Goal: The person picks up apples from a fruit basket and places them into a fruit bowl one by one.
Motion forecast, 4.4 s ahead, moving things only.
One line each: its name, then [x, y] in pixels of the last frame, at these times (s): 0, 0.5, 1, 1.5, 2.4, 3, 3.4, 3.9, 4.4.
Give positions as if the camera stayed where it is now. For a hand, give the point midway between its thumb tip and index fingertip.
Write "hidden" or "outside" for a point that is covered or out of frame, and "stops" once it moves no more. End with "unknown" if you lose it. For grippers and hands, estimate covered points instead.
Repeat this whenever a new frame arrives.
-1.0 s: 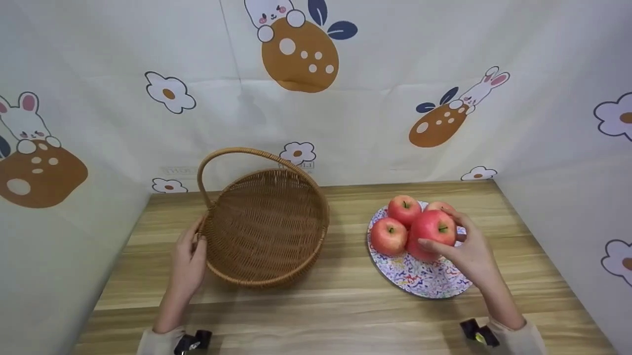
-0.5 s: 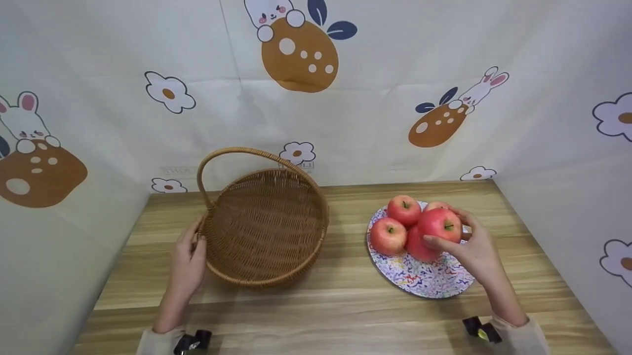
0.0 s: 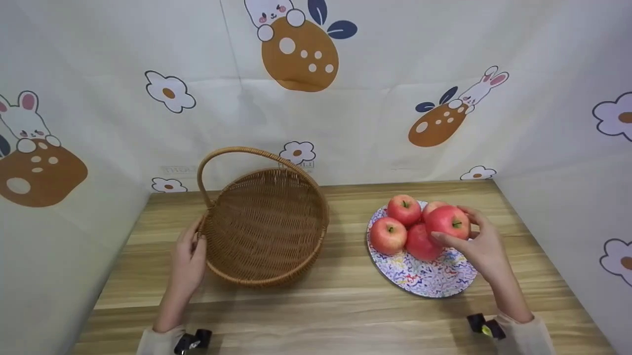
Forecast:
red apple: [448, 226] [455, 227] [461, 227] [466, 230] [472, 239] [465, 245] stops
right hand: [443, 223] [450, 223] [456, 224] [461, 227] [466, 234] [458, 240] stops

